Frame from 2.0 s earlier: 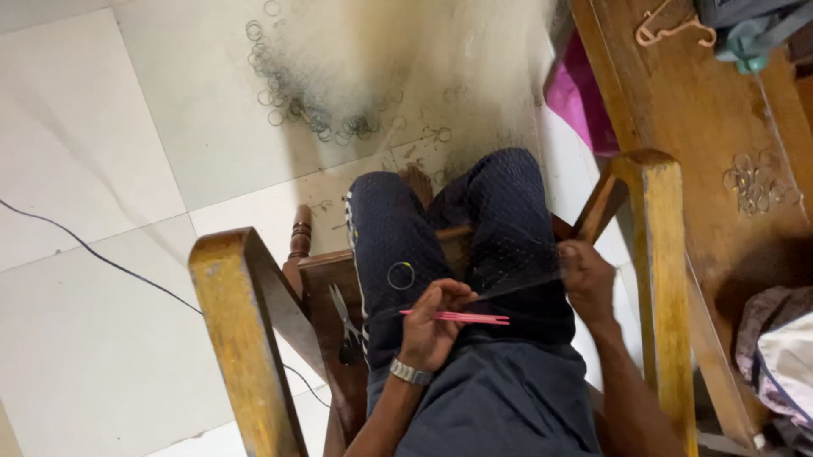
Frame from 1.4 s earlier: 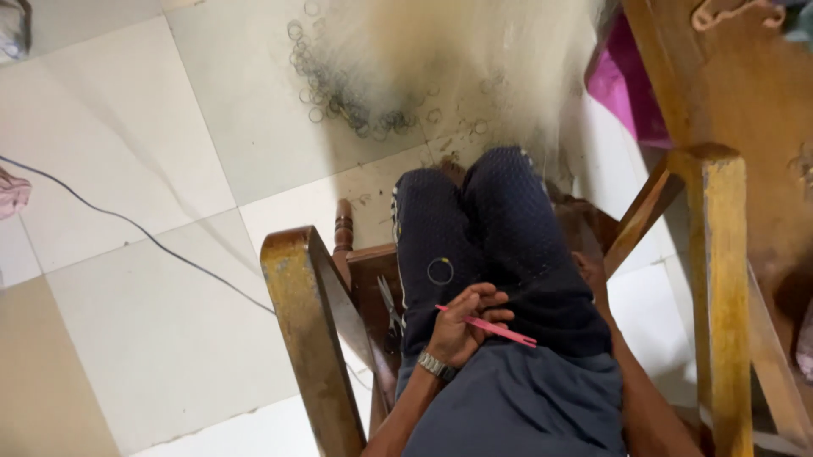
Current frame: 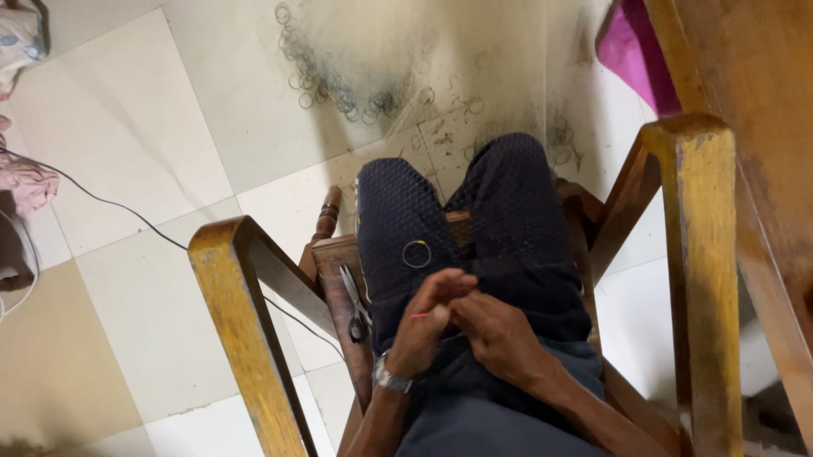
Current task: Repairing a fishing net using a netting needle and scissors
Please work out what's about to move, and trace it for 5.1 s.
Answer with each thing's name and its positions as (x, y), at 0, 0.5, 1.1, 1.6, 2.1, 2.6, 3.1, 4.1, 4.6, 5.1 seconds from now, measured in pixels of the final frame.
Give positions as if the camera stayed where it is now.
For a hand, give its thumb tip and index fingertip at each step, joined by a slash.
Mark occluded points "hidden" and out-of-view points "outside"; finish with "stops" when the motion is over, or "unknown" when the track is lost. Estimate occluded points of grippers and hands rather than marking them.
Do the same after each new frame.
pink netting needle: (438, 320) (436, 338) (536, 291) (546, 317) (538, 300) (545, 296) (695, 256) (537, 250) (531, 253) (486, 243)
left hand: (450, 308)/(459, 274) (413, 286)/(424, 277) (487, 249)/(491, 250) (484, 247)/(487, 244) (483, 245)/(487, 242) (485, 245)/(487, 241) (487, 249)/(489, 249) (482, 245)/(486, 245) (477, 245)/(482, 244) (469, 250)/(474, 248)
right hand: (459, 316)/(454, 322) (437, 342)/(431, 332) (539, 300)/(533, 286) (542, 326)/(534, 315) (547, 307)/(531, 296) (542, 301)/(558, 315) (672, 271)/(642, 267) (554, 259)/(543, 251) (543, 261)/(534, 257) (491, 245)/(484, 238)

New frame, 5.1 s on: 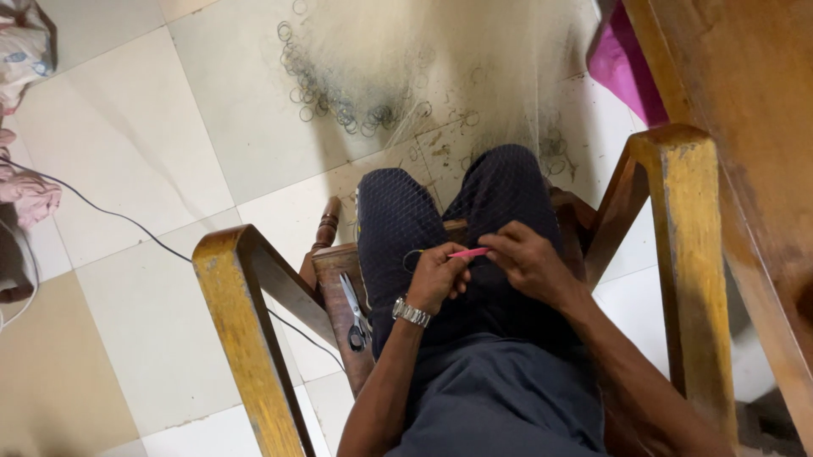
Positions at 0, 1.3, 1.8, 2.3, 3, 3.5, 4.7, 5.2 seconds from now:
pink netting needle: (483, 251) (308, 364) (306, 357) (417, 227) (301, 361) (302, 353) (522, 263) (523, 278)
left hand: (467, 258)/(471, 257) (479, 255)/(483, 257) (481, 257)/(485, 262) (481, 270)/(480, 269) (494, 291)/(495, 283) (497, 286)/(497, 283) (488, 277)/(490, 277) (492, 275)/(494, 276)
right hand: (488, 253)/(481, 246) (332, 347)/(321, 346) (328, 347)/(317, 341) (414, 239)/(412, 226) (322, 351)/(310, 351) (324, 344)/(312, 339) (531, 269)/(525, 264) (541, 288)/(530, 279)

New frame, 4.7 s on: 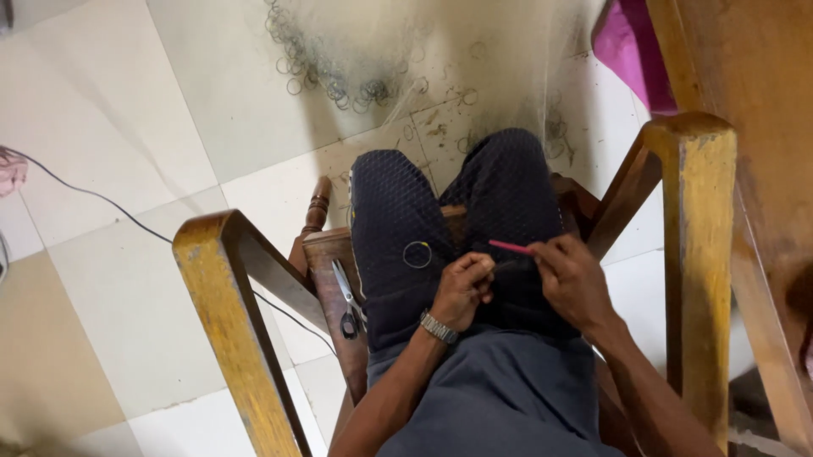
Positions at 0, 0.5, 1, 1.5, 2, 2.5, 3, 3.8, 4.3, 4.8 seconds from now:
pink netting needle: (526, 250) (527, 265) (481, 244) (506, 225) (543, 233) (535, 240) (546, 237) (546, 243) (549, 243) (533, 255)
right hand: (535, 256)/(530, 250) (546, 276)/(534, 266) (483, 243)/(483, 242) (516, 226)/(512, 224) (544, 232)/(534, 235) (527, 252)/(520, 251) (547, 237)/(531, 236) (548, 242)/(532, 241) (551, 243)/(538, 243) (549, 254)/(533, 251)

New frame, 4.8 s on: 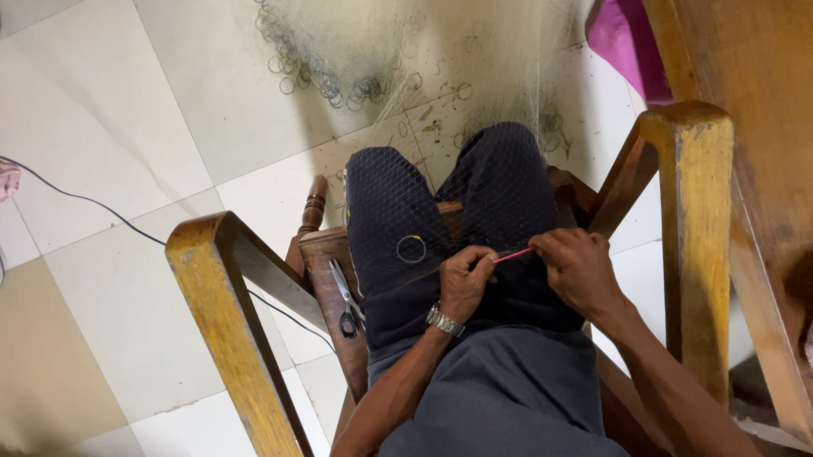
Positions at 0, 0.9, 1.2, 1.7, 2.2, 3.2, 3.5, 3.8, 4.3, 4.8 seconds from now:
pink netting needle: (528, 250) (528, 248) (502, 254) (477, 296) (268, 374) (260, 295) (255, 331) (262, 395) (270, 364) (263, 325)
left hand: (494, 254)/(498, 256) (495, 254)/(499, 255) (498, 257)/(499, 256) (493, 259)/(496, 255) (482, 255)/(484, 260) (484, 263)/(485, 258) (483, 264)/(482, 261) (483, 267)/(486, 268) (473, 261)/(475, 242) (478, 269)/(476, 260)
right hand: (545, 248)/(529, 246) (545, 250)/(532, 242) (516, 247)/(502, 247) (480, 294)/(473, 289) (301, 352)/(289, 362) (280, 294)/(258, 286) (278, 328)/(263, 325) (282, 393)/(280, 391) (293, 362)/(283, 357) (282, 325)/(268, 321)

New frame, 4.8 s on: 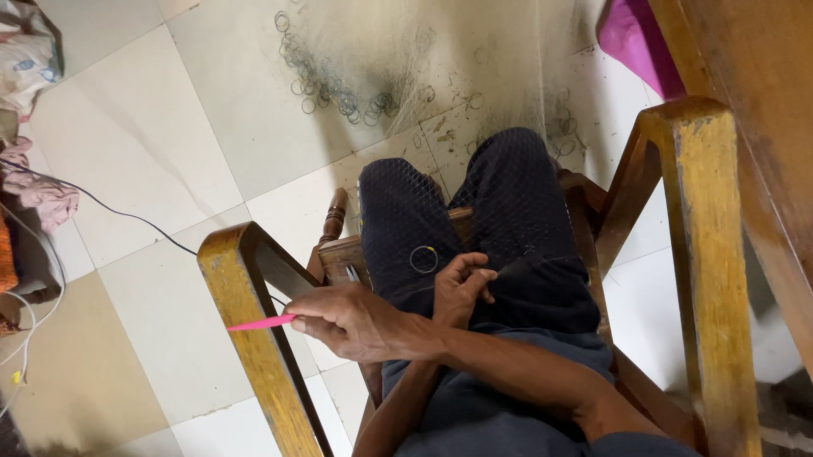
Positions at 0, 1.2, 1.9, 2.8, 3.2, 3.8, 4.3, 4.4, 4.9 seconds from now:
pink netting needle: (278, 321) (340, 427) (376, 381) (362, 408) (364, 408) (335, 408) (338, 422) (374, 391) (527, 250)
translucent fishing net: (442, 70) (449, 69) (461, 68) (447, 69) stops
left hand: (488, 272)/(486, 263) (487, 246)/(495, 249) (480, 237)/(481, 238) (479, 251)/(483, 252) (484, 257)/(489, 260) (485, 256)/(482, 252) (490, 263)/(488, 255) (485, 257)/(481, 248) (484, 250)/(481, 238)
right hand: (295, 321)/(282, 318) (365, 420)/(350, 417) (400, 375)/(392, 372) (379, 401)/(373, 396) (383, 403)/(375, 394) (352, 399)/(352, 395) (361, 410)/(347, 409) (391, 377)/(388, 373) (545, 253)/(539, 255)

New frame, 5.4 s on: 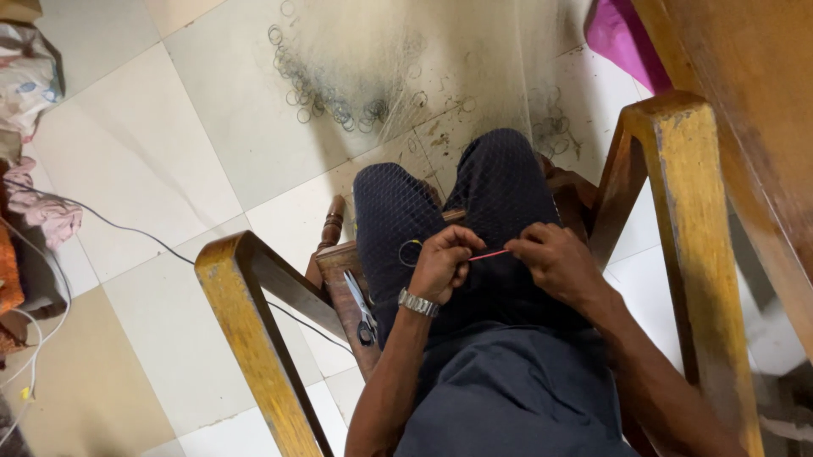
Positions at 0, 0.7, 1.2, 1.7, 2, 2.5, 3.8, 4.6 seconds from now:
pink netting needle: (502, 253) (476, 266) (418, 415) (422, 421) (416, 420) (408, 434) (363, 447) (357, 451)
translucent fishing net: (434, 75) (432, 76) (431, 79) (441, 72) (446, 74) (441, 78) (421, 89) (429, 88)
left hand: (472, 252)/(476, 241) (462, 261)/(458, 246) (472, 273)/(469, 264) (479, 246)/(481, 249) (477, 248)/(477, 249) (475, 258)/(473, 250) (475, 282)/(477, 272) (474, 292)/(476, 285)
right hand: (519, 252)/(507, 249) (487, 264)/(482, 258) (437, 393)/(420, 401) (441, 398)/(423, 406) (434, 403)/(415, 409) (429, 416)/(407, 424) (386, 416)/(370, 428) (385, 422)/(376, 432)

